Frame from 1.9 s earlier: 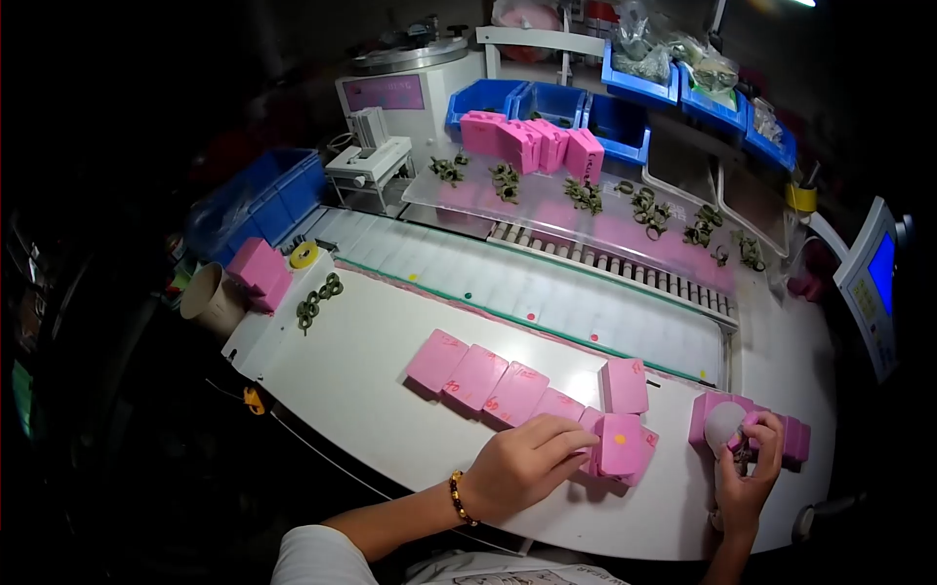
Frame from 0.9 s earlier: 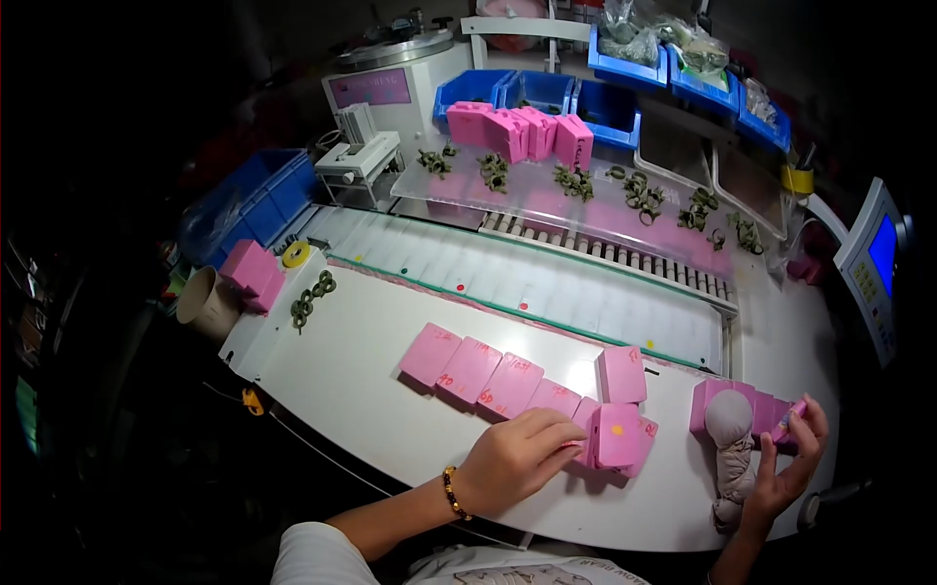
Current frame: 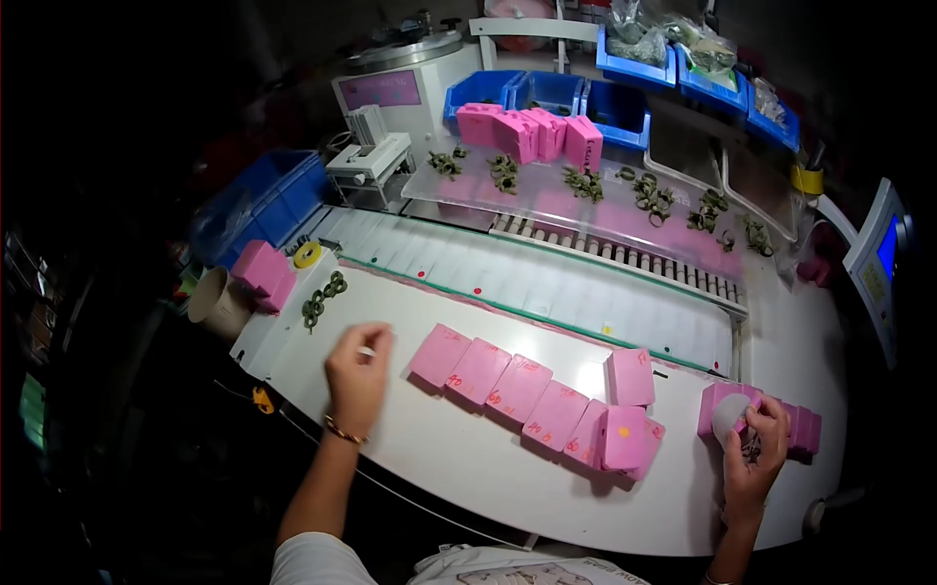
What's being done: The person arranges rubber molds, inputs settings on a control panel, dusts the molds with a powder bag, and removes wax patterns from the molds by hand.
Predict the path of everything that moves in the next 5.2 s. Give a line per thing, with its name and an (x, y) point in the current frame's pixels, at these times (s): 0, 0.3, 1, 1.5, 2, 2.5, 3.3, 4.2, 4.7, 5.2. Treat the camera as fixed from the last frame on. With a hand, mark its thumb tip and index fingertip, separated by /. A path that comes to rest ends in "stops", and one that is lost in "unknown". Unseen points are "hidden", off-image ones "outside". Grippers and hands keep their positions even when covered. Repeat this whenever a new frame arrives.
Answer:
green wax ring pattern: hidden hidden hidden (308, 324) (310, 322) hidden hidden (307, 273) (307, 268) (306, 264)
left hand: (386, 335)/(385, 330) (304, 339)/(297, 334) (302, 329)/(300, 334) (296, 323)/(296, 318) (302, 318)/(307, 313) (308, 308)/(310, 301) (315, 290)/(311, 290) (313, 278)/(307, 275) (321, 286)/(319, 286) (321, 281)/(317, 282)

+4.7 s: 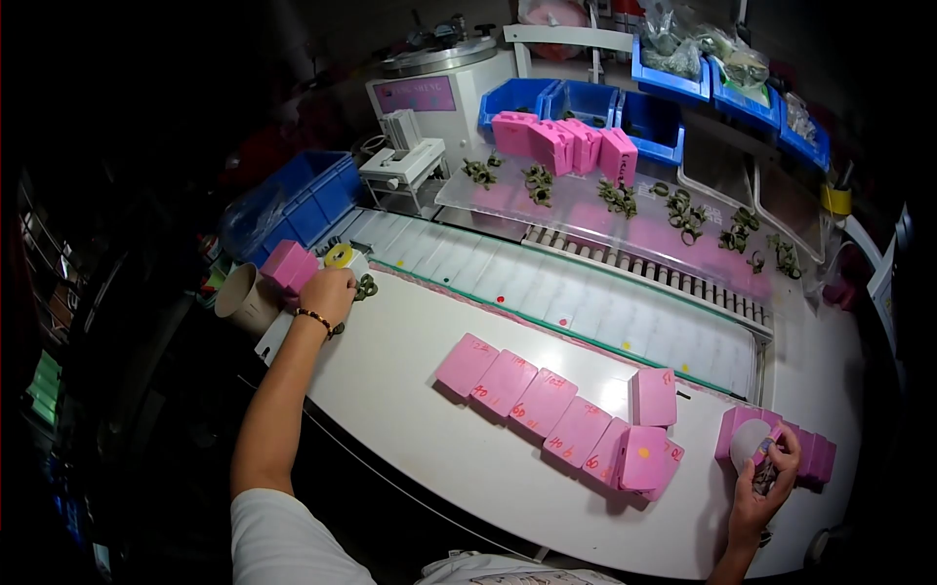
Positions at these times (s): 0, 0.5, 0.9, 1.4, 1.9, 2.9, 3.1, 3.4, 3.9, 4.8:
small pink mold core insert: (764, 446) (765, 446) (765, 446) (765, 446) (764, 446) (764, 446) (763, 448) (764, 451) (747, 469) (677, 491)
left hand: (351, 289)/(348, 288) (351, 284)/(347, 285) (342, 267)/(338, 268) (333, 277)/(330, 278) (345, 306)/(337, 300) (332, 298)/(330, 295) (337, 300)/(333, 296) (431, 328)/(436, 317) (636, 504)/(670, 469) (657, 466)/(647, 444)
right hand: (754, 468)/(771, 453) (754, 468)/(771, 452) (755, 468)/(772, 453) (755, 468)/(771, 454) (754, 469)/(772, 453) (755, 468)/(771, 453) (754, 469)/(772, 453) (749, 464)/(774, 447) (721, 489)/(765, 450) (655, 509)/(698, 469)

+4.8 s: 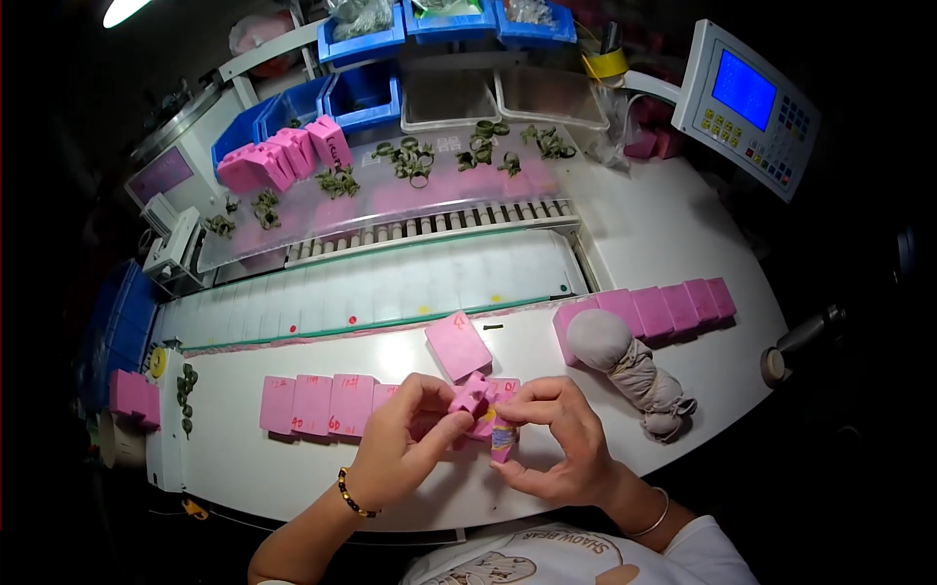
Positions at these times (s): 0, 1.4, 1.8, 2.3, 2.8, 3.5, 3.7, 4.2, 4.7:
pink rubber mold with yellow dot: (471, 401) (456, 398) (465, 402) (498, 418) (494, 415) (478, 402) (484, 401) (479, 415) (475, 398)
small pink mold core insert: (502, 437) (486, 421) (491, 425) hidden hidden hidden hidden hidden hidden
left hand: (470, 420)/(452, 402) (502, 448)/(474, 392) (503, 446)/(481, 401) (512, 476)/(532, 433) (505, 467)/(524, 429) (472, 427)/(453, 374) (475, 427)/(458, 369) (475, 427)/(460, 369) (468, 410)/(437, 360)
right hand: (498, 461)/(506, 408) (476, 442)/(498, 395) (484, 450)/(504, 403) (499, 449)/(517, 406) (483, 450)/(511, 380) (497, 427)/(490, 380) (501, 428)/(495, 378) (494, 449)/(516, 414) (494, 423)/(539, 372)

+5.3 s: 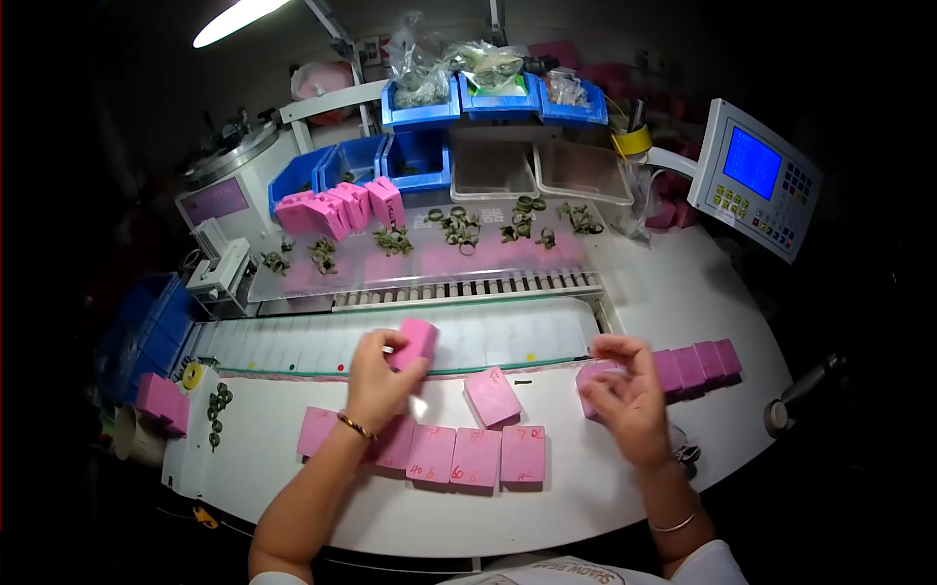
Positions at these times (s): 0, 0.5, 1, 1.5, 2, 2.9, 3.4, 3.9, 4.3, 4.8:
pink rubber mold with yellow dot: (413, 344) (366, 324) (262, 328) stops
left hand: (421, 362)/(401, 346) (395, 338)/(372, 325) (455, 409)/(450, 409) (455, 422)/(452, 426) (465, 396)/(461, 396) (521, 363)/(525, 354) (216, 412)/(216, 401) (195, 426)/(195, 421) (204, 408)/(201, 405) (434, 458)/(426, 422)
right hand: (581, 387)/(601, 342) (745, 295)/(761, 271) (761, 264)/(771, 248) (768, 258)/(772, 248) (770, 253)/(773, 243) (773, 258)/(776, 248) (785, 241)/(786, 236) (755, 284)/(754, 283) (652, 407)/(646, 404) (527, 495)/(530, 434)

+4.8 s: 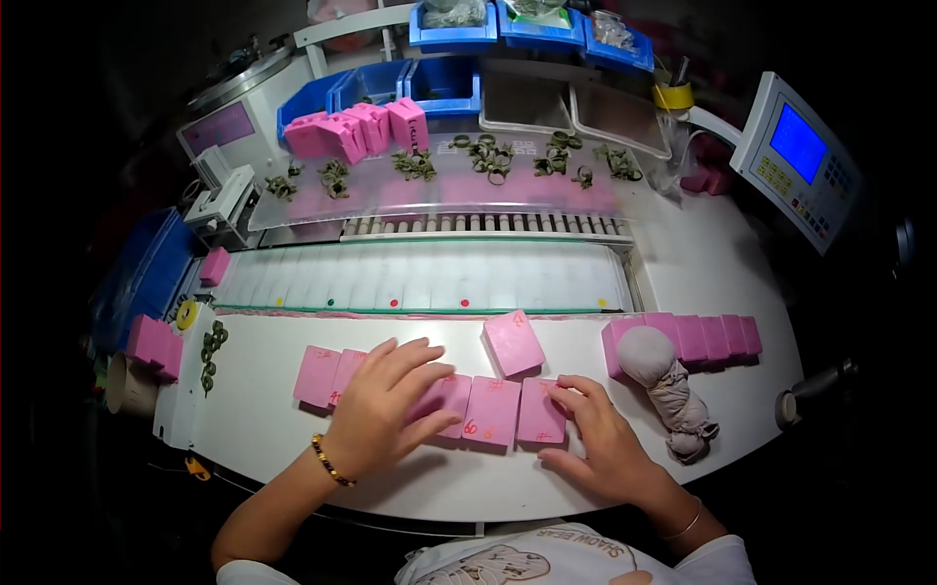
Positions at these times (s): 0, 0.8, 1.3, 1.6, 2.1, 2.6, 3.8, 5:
pink rubber mold with red writing: (316, 376) (316, 376) (306, 376) (280, 372) stops
pink rubber mold with red writing: (347, 374) (347, 374) (343, 380) (314, 371) stops
pink rubber mold with red writing: (396, 382) (393, 381) (381, 377) (346, 363) stops
pink rubber mold with red writing: (492, 411) (495, 407) (481, 404) (442, 377) (430, 359) stops
pink rubber mold marked 7 DL: (542, 411) (541, 411) (548, 413) (539, 412) (508, 425) (502, 427) (484, 382) (484, 382)
thick pink rubber mold with red corner mark: (512, 344) (512, 344) (512, 344) (512, 344) (522, 341) (579, 356) stops
white workbench drawer: hidden hidden hidden hidden hidden hidden (335, 522) (294, 513)
left hand: (448, 412)/(443, 369) (504, 441)/(515, 378) (478, 442)/(489, 392) (439, 415)/(444, 366) (533, 375)/(527, 321) (589, 360)/(584, 318) (420, 549)/(419, 533) (418, 545)/(419, 532)
right hand: (546, 460)/(557, 391) (550, 450)/(561, 379) (557, 453)/(572, 385) (550, 448)/(559, 387) (529, 460)/(528, 417) (521, 464)/(518, 429) (498, 558)/(479, 547) (483, 564)/(469, 559)

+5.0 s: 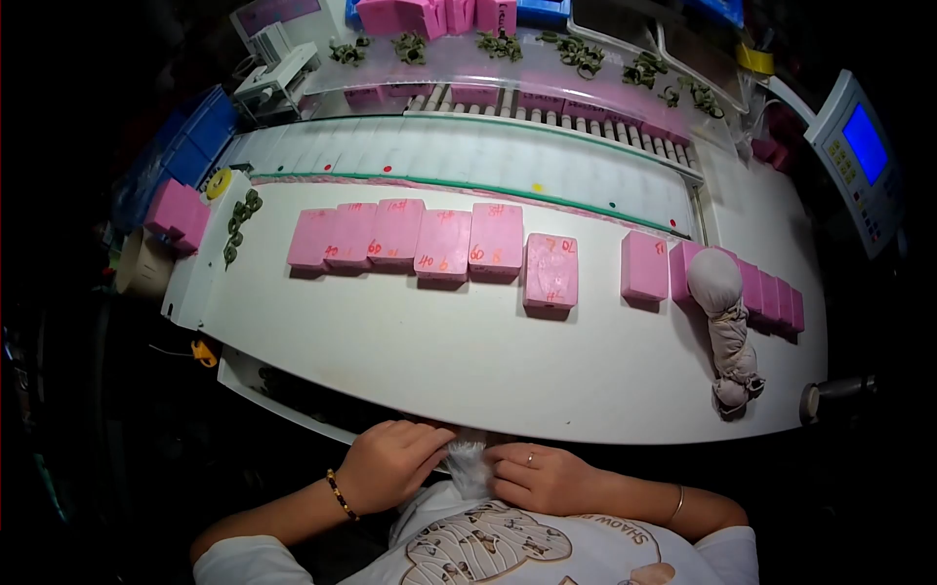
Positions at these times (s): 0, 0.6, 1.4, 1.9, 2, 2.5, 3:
clear plastic bag: (468, 462) (446, 462) (495, 461) (476, 467) (477, 466) (489, 467) (481, 471)
left hand: (442, 456)/(447, 439) (432, 452)/(420, 447) (463, 449)/(451, 437) (470, 464)/(461, 447) (472, 467)/(464, 448) (473, 454)/(475, 441) (471, 460)/(469, 453)
right hand: (509, 489)/(495, 481) (486, 470)/(480, 458) (537, 494)/(545, 487) (510, 468)/(506, 456) (512, 470)/(508, 461) (530, 469)/(514, 448) (517, 479)/(516, 472)

